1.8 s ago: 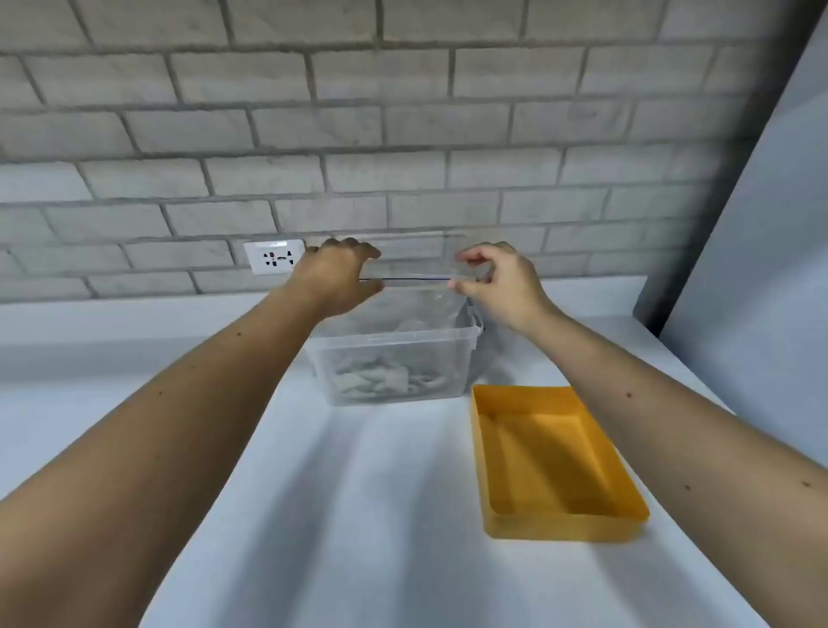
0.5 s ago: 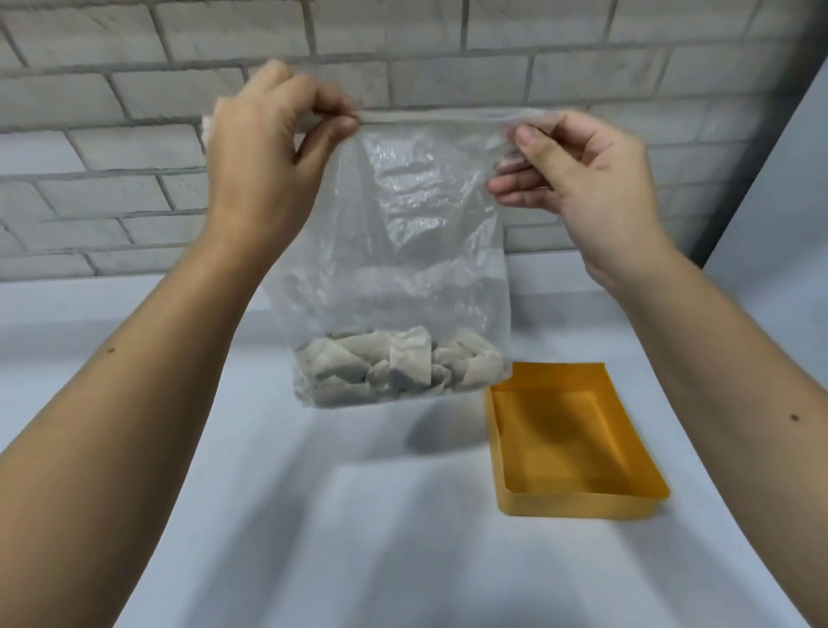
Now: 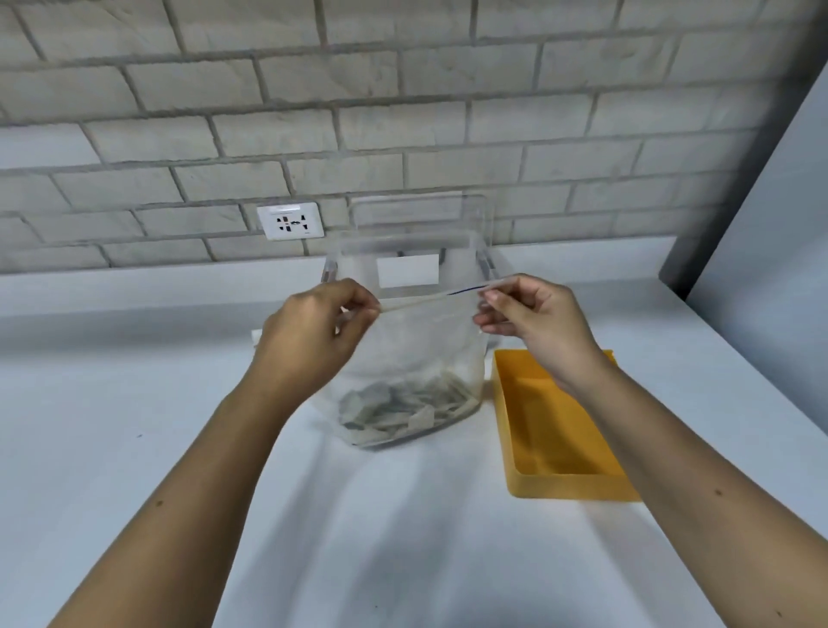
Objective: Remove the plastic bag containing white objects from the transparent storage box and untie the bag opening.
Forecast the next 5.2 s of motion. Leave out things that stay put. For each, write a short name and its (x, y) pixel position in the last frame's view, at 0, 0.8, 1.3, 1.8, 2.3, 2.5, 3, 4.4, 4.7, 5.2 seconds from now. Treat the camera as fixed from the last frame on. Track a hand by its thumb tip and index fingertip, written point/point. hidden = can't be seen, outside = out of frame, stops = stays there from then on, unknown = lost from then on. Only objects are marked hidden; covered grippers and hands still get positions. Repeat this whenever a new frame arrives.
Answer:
clear zip plastic bag: (405, 375) (415, 382) (411, 385) (413, 380) (421, 413) (432, 409) (433, 445) (418, 427) (415, 446) (408, 458)
left hand: (375, 307)/(376, 309) (457, 300)/(454, 314) (433, 292)/(435, 305) (393, 326)/(414, 343) (364, 358)/(340, 380) (376, 346)/(365, 364) (422, 355)/(414, 369) (386, 432)/(360, 412) (370, 415)/(351, 412) (349, 407)/(379, 418)
right hand: (491, 296)/(481, 296) (475, 302)/(467, 315) (440, 335)/(439, 350) (438, 347)/(430, 343) (477, 373)/(489, 364) (498, 322)/(493, 314) (440, 343)/(442, 366) (443, 410)/(469, 377) (449, 396)/(457, 399) (460, 399)/(447, 413)

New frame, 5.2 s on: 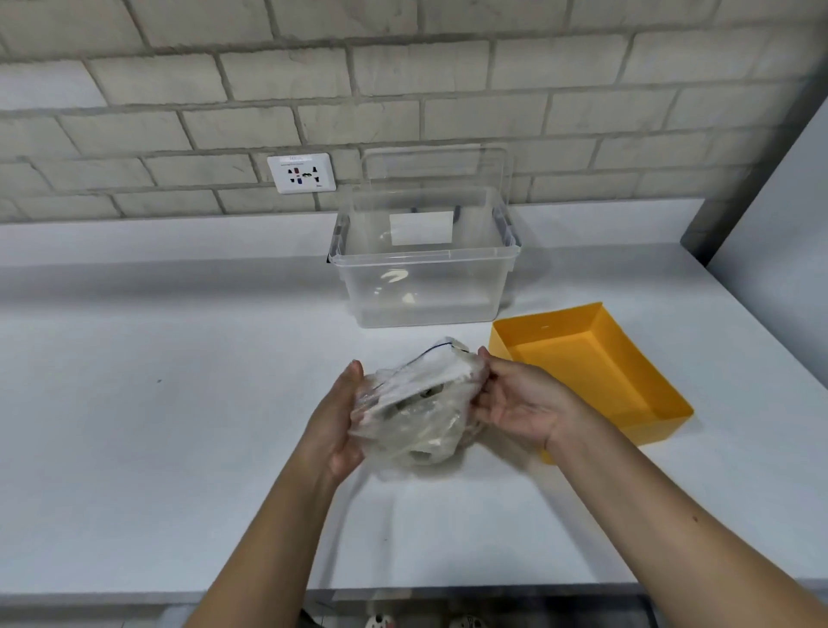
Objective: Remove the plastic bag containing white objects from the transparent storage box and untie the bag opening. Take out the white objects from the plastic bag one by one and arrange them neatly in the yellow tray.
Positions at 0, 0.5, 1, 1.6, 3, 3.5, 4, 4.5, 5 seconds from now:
left hand: (361, 356)/(390, 370) (369, 402)/(393, 412) (340, 385)/(389, 390) (380, 394)/(404, 393) (379, 449)/(367, 353) (368, 412)/(366, 366) (384, 409)/(377, 413) (384, 381)/(391, 383) (403, 406)/(403, 387)
right hand: (472, 352)/(458, 365) (464, 344)/(446, 351) (491, 352)/(472, 350) (471, 372)/(458, 362) (469, 411)/(445, 345) (437, 399)/(434, 348) (436, 394)/(433, 372) (414, 387)/(406, 370) (414, 388)/(406, 349)

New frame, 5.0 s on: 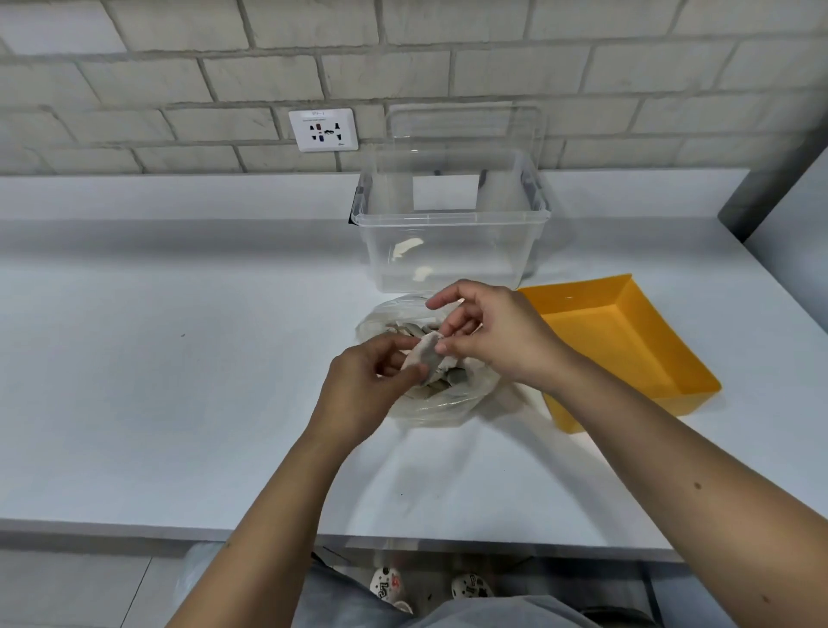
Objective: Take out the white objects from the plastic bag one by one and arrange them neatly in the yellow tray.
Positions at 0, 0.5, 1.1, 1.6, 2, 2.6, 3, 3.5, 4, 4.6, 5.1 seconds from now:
white tea bag: (424, 355) (384, 354) (404, 367) hidden hidden hidden hidden hidden hidden hidden hidden
white tea bag: hidden hidden (433, 364) (399, 343) (399, 344) hidden hidden hidden hidden hidden hidden
white tea bag: hidden hidden hidden hidden hidden (423, 360) (399, 343) (397, 332) (504, 304) (509, 309) (513, 317)
white tea bag: hidden hidden hidden hidden hidden hidden hidden hidden (562, 299) (536, 319) (541, 308)
left hand: (425, 366)/(425, 347) (374, 356)/(382, 351) (405, 347)/(424, 362) (395, 345)/(404, 346) (389, 343)/(395, 354) (418, 336)/(421, 362) (399, 339)/(396, 356) (396, 328)/(396, 340) (502, 298)/(507, 305) (511, 299)/(509, 308) (514, 308)/(511, 313)
right hand: (437, 349)/(430, 310) (467, 362)/(453, 355) (437, 340)/(442, 341) (437, 361)/(440, 355) (435, 358)/(436, 353) (436, 337)/(442, 339) (447, 328)/(444, 333) (437, 330)/(431, 333) (568, 283)/(566, 284) (536, 306)/(537, 302) (541, 278)/(546, 282)

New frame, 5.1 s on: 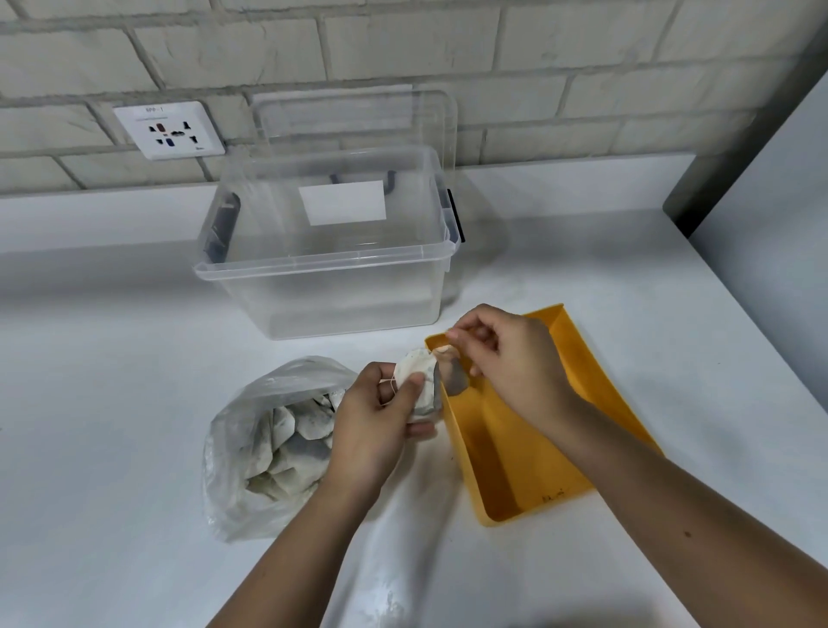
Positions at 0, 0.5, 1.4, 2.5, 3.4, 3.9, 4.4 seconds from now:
white tea bag: hidden hidden hidden hidden (421, 390) (423, 390) (461, 362)
white tea bag: hidden hidden (443, 409) (407, 388) (466, 392) (455, 385) (459, 398)
white tea bag: (418, 382) (417, 393) (437, 372) (451, 378) (449, 363) (449, 363) hidden
left hand: (416, 375)/(414, 379) (420, 383)/(419, 374) (412, 355)/(445, 370) (401, 374)/(407, 377) (412, 383)/(409, 384) (415, 379)/(414, 386) (413, 377)/(416, 378)
right hand: (448, 334)/(456, 336) (421, 377)/(436, 368) (443, 370)/(449, 365) (445, 351)/(457, 344) (473, 392)/(484, 382) (456, 366)/(470, 352) (468, 361)/(475, 353)

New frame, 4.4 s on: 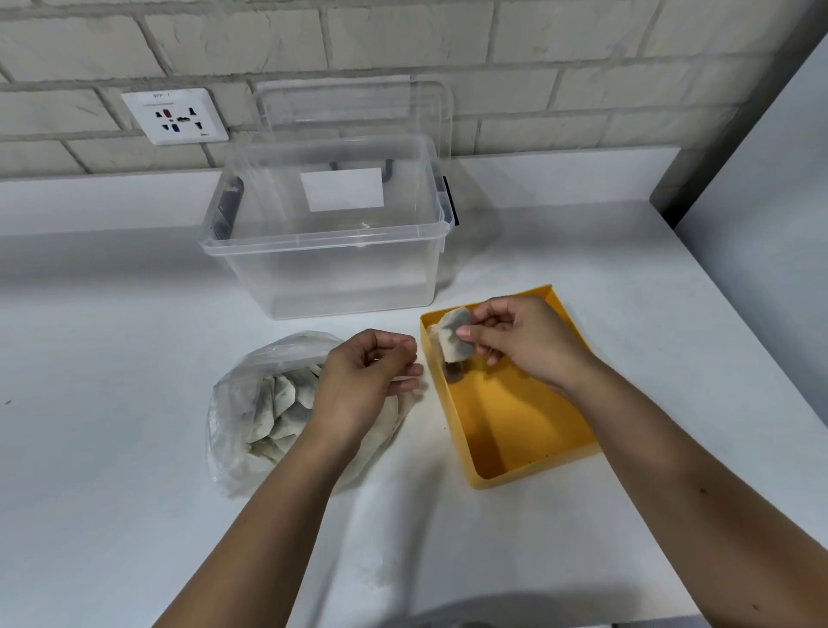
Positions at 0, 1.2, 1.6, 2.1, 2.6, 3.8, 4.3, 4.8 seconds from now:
white tea bag: (454, 335) (449, 361) stops
white tea bag: hidden hidden hidden hidden (350, 356) (287, 397) (309, 389) hidden
white tea bag: hidden hidden hidden hidden hidden hidden (330, 369) (281, 392)
left hand: (409, 346)/(411, 348) (320, 408)/(314, 407) (305, 383)/(298, 392) (299, 391)/(310, 390) (313, 368)/(321, 390) (281, 383)/(285, 377) (293, 380)/(308, 388) (259, 389)/(269, 378)
right hand: (460, 334)/(467, 327) (356, 398)/(338, 397) (342, 388)/(336, 390) (340, 381)/(348, 388) (360, 332)/(362, 337) (341, 397)/(345, 396) (339, 365)/(341, 365) (312, 404)/(306, 396)

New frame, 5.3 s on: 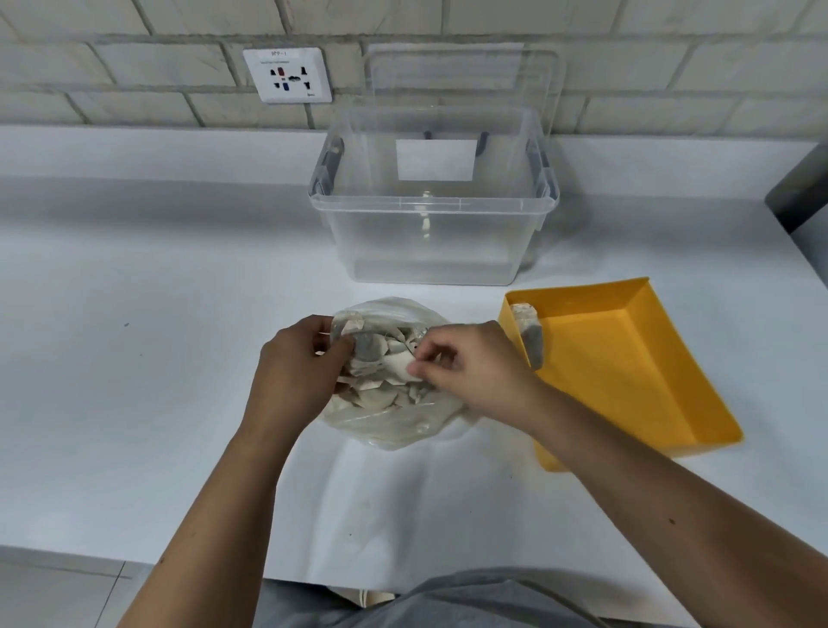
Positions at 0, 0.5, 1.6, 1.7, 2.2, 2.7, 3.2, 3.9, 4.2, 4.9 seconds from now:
white tea bag: (366, 347) (399, 361) hidden hidden hidden hidden hidden (505, 341) stops
white tea bag: (402, 366) (393, 333) (364, 342) (363, 339) (459, 326) (495, 344) (504, 338) (574, 320) (549, 388) (560, 383)
white tea bag: hidden hidden (401, 374) (399, 360) (564, 327) (536, 358) (545, 352) (545, 352) (545, 352) hidden
left hand: (348, 336)/(355, 331) (382, 340)/(398, 347) (347, 338)/(359, 333) (346, 337)/(354, 334) (446, 326)/(445, 329) (482, 341)/(483, 341) (497, 339)/(485, 343) (495, 334)/(489, 334) (489, 338)/(489, 340) (497, 335)/(491, 332)
right hand: (407, 365)/(414, 366) (419, 349)/(422, 342) (397, 367)/(395, 362) (404, 351)/(404, 350) (572, 327)/(563, 313) (531, 348)/(542, 344) (536, 312)/(540, 307) (582, 312)/(580, 311) (545, 373)/(546, 370) (530, 361)/(525, 317)

